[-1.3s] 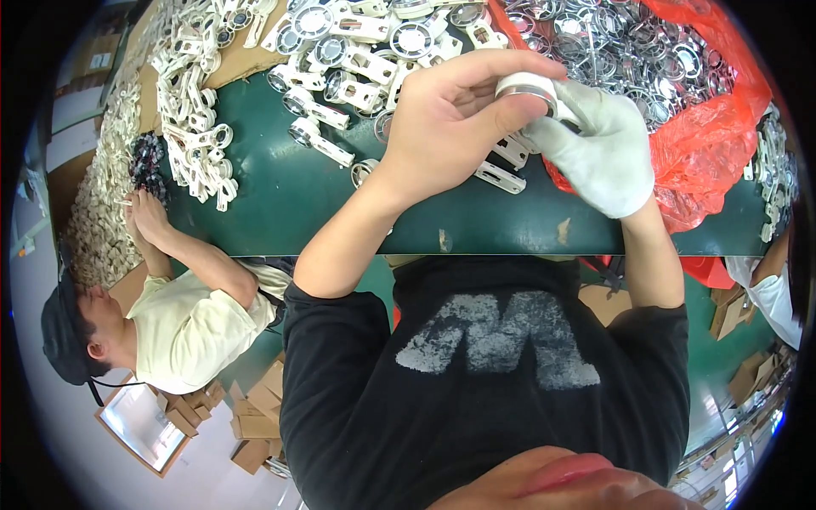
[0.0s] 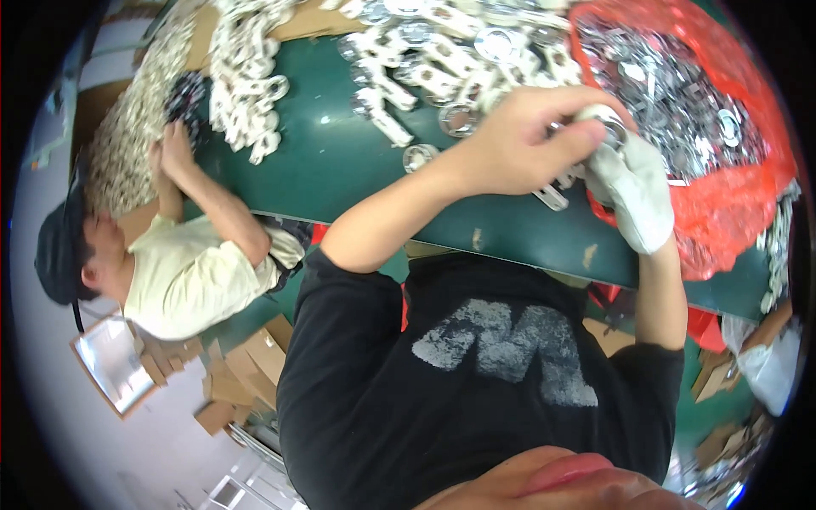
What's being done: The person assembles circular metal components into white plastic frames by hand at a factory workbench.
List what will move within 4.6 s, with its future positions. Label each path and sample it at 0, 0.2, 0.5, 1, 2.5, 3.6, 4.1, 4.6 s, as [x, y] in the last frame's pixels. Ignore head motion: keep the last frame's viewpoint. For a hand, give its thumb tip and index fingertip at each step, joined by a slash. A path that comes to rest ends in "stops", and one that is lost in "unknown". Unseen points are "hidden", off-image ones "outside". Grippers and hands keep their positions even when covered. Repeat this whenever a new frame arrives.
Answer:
white plastic frame with metal ring: [602, 133] [621, 115] [592, 106] [599, 122] stops
white plastic frame: hidden hidden hidden [373, 28] [599, 137] [606, 133] [618, 151] [615, 139]
circular chrome ring: hidden hidden hidden hidden [585, 111] [612, 122] [605, 123] [612, 122]
left hand: [602, 133]/[623, 123] [576, 84]/[590, 64] [287, 79]/[289, 52] [366, 38]/[336, 7] [609, 122]/[611, 108] [629, 100]/[639, 103] [589, 155]/[639, 112] [597, 143]/[644, 108]
right hand: [590, 146]/[579, 158] [603, 119]/[597, 98] [591, 119]/[605, 84] [634, 112]/[639, 94] [592, 156]/[585, 150] [584, 134]/[572, 157] [629, 137]/[600, 111] [597, 130]/[575, 145]

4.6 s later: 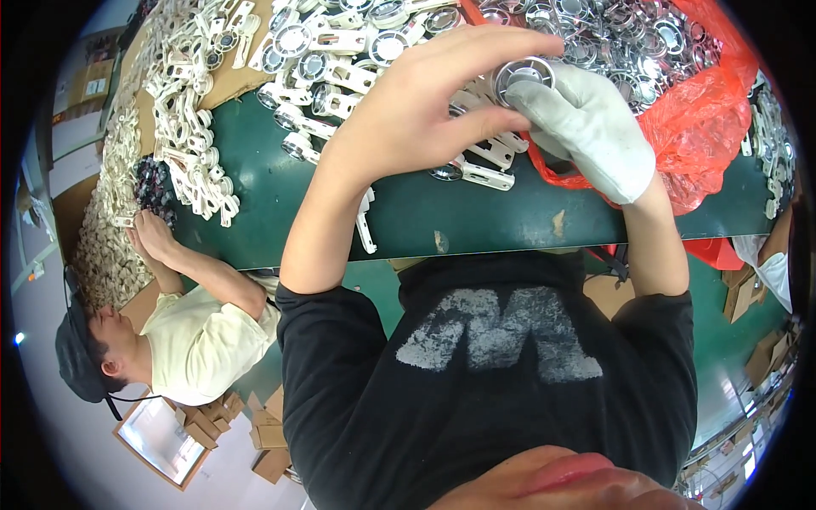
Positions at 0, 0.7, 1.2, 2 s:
white plastic frame: [533, 97] [549, 48] [506, 55] [721, 75]
left hand: [516, 109]/[551, 50] [338, 12]/outside [259, 24]/[249, 29] outside
right hand: [507, 96]/[496, 119] [543, 67]/[554, 20] [537, 71]/[528, 53] [695, 33]/[686, 20]

